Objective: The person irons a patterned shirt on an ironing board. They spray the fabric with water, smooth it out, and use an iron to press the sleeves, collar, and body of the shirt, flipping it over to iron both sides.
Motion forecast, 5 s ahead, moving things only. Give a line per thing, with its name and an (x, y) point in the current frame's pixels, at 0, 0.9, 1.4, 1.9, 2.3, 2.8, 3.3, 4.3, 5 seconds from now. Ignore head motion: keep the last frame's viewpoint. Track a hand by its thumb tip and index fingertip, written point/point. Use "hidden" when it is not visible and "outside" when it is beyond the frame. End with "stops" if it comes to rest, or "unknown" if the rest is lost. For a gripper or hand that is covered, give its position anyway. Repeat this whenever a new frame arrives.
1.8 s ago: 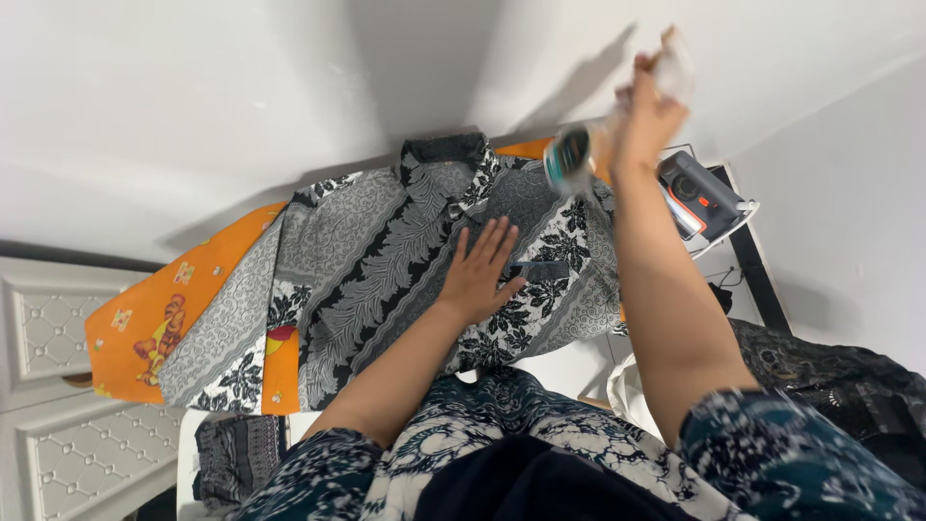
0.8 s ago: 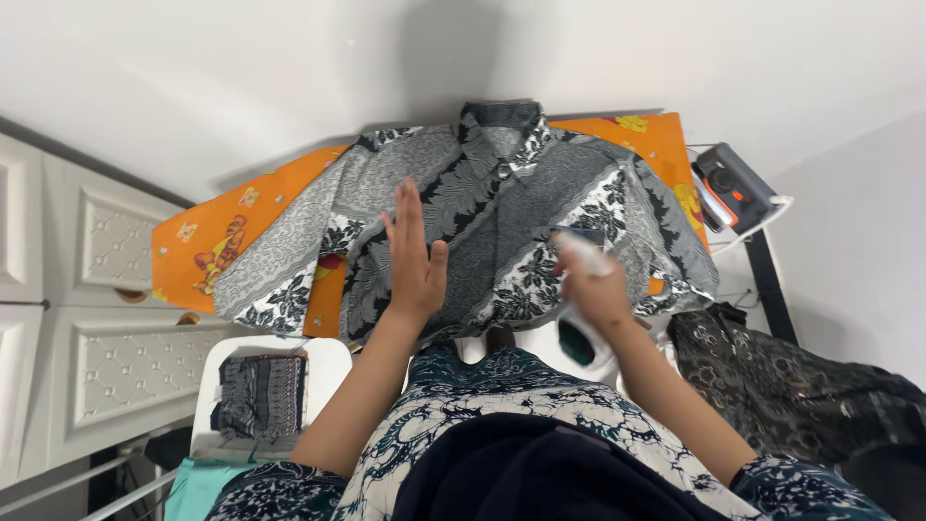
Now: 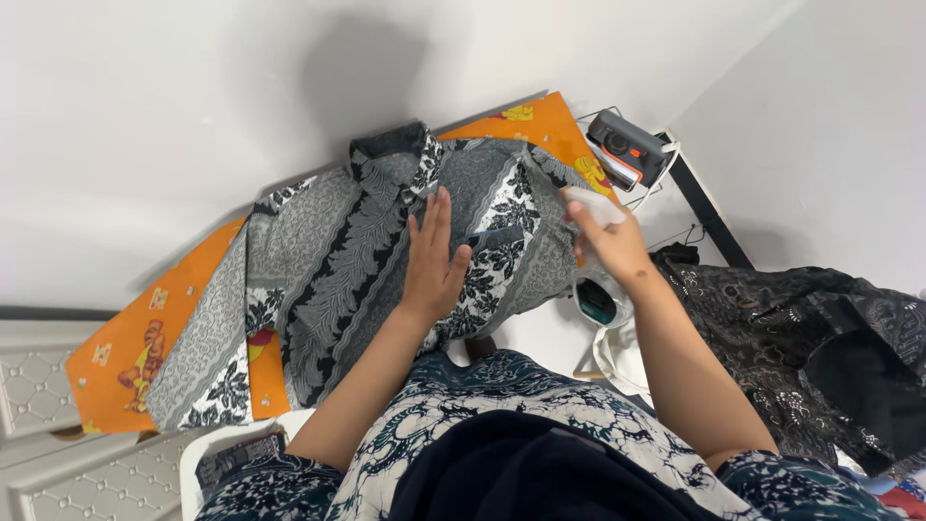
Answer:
clear spray bottle: (596, 260) (506, 73) (519, 73) stops
gray and white clothes iron: (627, 151) (627, 151) (627, 151) (629, 154) (679, 182) (744, 348) (677, 388) (540, 214) (515, 198)
left hand: (468, 247)/(443, 195) (509, 226)/(486, 176) (557, 229)/(537, 175) (612, 242)/(601, 189) (608, 255)/(595, 202) (540, 304)/(526, 252) (523, 328)/(514, 276) (477, 333)/(464, 290) (475, 319)/(454, 276)
right hand: (575, 207)/(566, 198) (480, 76)/(536, 13) (560, 102)/(594, 54) (609, 133)/(618, 120) (661, 161)/(673, 148) (741, 319)/(758, 306) (684, 374)/(697, 351) (534, 169)/(555, 180) (497, 158)/(519, 175)

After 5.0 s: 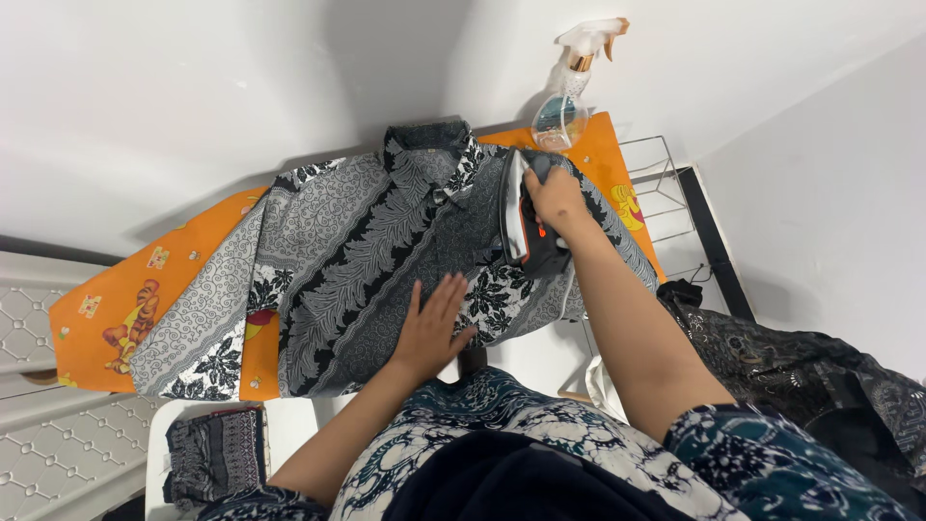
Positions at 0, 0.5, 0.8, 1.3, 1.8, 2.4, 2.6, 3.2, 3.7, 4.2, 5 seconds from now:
gray and white clothes iron: (537, 216) (557, 238) (528, 214) (508, 216) (552, 225) (499, 220) (492, 264) (468, 279) (476, 295) (554, 295) (459, 313)
left hand: (476, 327)/(463, 281) (467, 177)/(456, 166) (455, 169)/(448, 163) (451, 174)/(445, 167) (450, 176)/(443, 168) (441, 179)/(439, 172) stops
right hand: (526, 172)/(544, 192) (554, 205)/(568, 226) (520, 183)/(530, 206) (497, 185)/(516, 200) (546, 196)/(557, 219) (484, 184)/(502, 202) (482, 238)/(500, 247) (459, 260)/(480, 258) (462, 285)/(475, 278) (552, 265)/(567, 276) (443, 306)/(463, 309)

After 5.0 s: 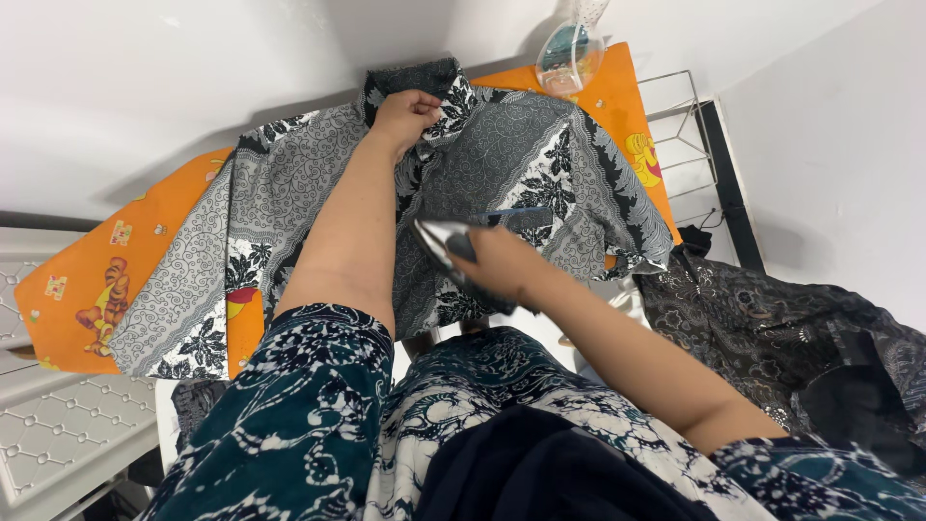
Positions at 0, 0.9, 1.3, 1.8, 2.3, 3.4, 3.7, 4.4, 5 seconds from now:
gray and white clothes iron: (470, 263) (458, 225) (503, 212) (514, 157) (558, 171) (489, 225) (468, 259) (387, 203) (348, 180)
left hand: (438, 116)/(439, 107) (439, 116)/(439, 106) (441, 115)/(440, 105) (441, 114)/(442, 105) (442, 112)/(443, 105) (421, 91)/(422, 83) (326, 177)/(318, 164) (259, 258)/(240, 273) (244, 144)/(200, 126)
right hand: (450, 257)/(470, 260) (439, 201)/(465, 205) (490, 177)/(514, 187) (503, 113)/(521, 137) (555, 132)/(568, 167) (469, 195)/(490, 229) (449, 227)/(469, 258) (372, 158)/(381, 175) (339, 135)/(347, 155)

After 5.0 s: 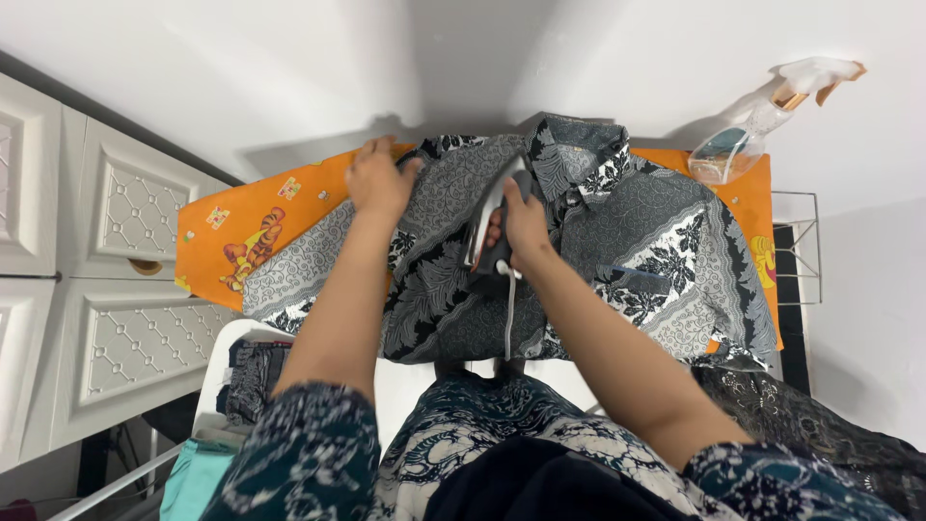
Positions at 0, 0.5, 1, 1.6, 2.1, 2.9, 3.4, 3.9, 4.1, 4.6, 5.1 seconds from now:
gray and white clothes iron: (496, 220) (483, 201) (462, 250) (465, 256) (458, 250) (447, 261) (401, 334) (452, 313) (483, 296) (519, 287) (512, 291)
left hand: (418, 162)/(389, 136) (416, 140)/(411, 137) (401, 295)/(384, 299) (401, 318)/(390, 312) (369, 335)/(363, 335) (354, 358)/(339, 346) (327, 283)/(339, 281) (390, 282)/(398, 273) (418, 304)/(419, 281) (422, 296)/(418, 281) (420, 286)/(419, 286)
right hand: (507, 181)/(502, 198) (472, 160)/(474, 180) (451, 220)/(453, 233) (460, 220)/(462, 233) (453, 213)/(459, 231) (451, 221)/(452, 240) (393, 296)/(396, 312) (456, 280)/(453, 300) (494, 259)/(488, 282) (547, 252)/(529, 269) (538, 253)/(521, 268)

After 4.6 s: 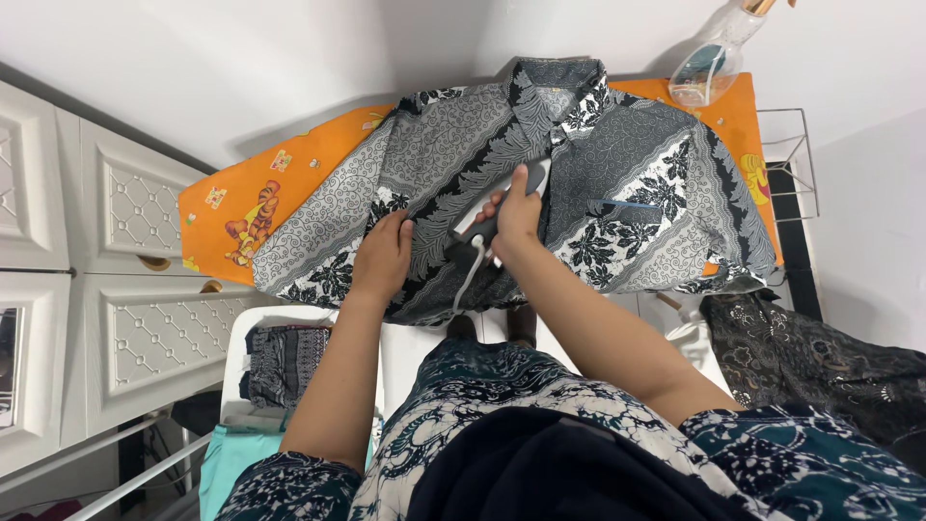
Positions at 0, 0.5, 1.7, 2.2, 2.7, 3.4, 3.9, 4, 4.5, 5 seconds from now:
gray and white clothes iron: (502, 207) (496, 211) (496, 263) (497, 260) (503, 224) (479, 147) (471, 164) (481, 169) (438, 136) (414, 254)
left hand: (407, 223)/(403, 213) (404, 212)/(404, 218) (406, 213)/(405, 216) (406, 212)/(405, 218) (406, 209)/(405, 211) (379, 169)/(358, 141) (389, 123)/(372, 110) (382, 107)/(371, 106) (368, 97)/(367, 96) (369, 98)/(367, 94)
right hand: (524, 166)/(510, 188) (515, 168)/(502, 187) (531, 226)/(513, 237) (533, 226)/(513, 239) (521, 185)/(509, 202) (473, 99)/(474, 122) (464, 126)/(466, 144) (476, 127)/(479, 148) (426, 94)/(430, 114) (400, 231)/(403, 251)

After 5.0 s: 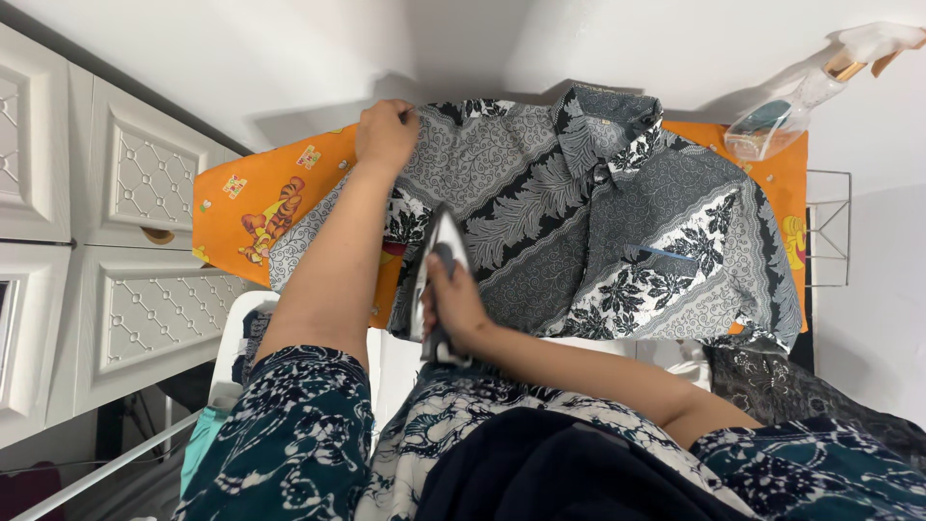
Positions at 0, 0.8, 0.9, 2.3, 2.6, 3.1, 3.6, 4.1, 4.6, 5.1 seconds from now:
gray and white clothes iron: (443, 282) (545, 219) (543, 217) (536, 285) (572, 309) (647, 305) (627, 261) (705, 273) (690, 224) (669, 231)
left hand: (414, 112)/(411, 107) (489, 224)/(481, 178) (488, 224)/(481, 177) (492, 212)/(479, 165) (494, 203)/(487, 163) (561, 270)/(555, 226) (568, 255)/(550, 216) (604, 276)/(596, 227) (601, 274)/(590, 226) (594, 268)/(581, 222)
right hand: (431, 258)/(431, 277) (562, 183)/(552, 204) (562, 179)/(554, 202) (567, 252)/(546, 266) (594, 278)/(579, 291) (661, 266)/(649, 284) (635, 217)/(625, 237) (731, 225)/(718, 254) (707, 171)/(699, 202) (675, 175)/(666, 203)

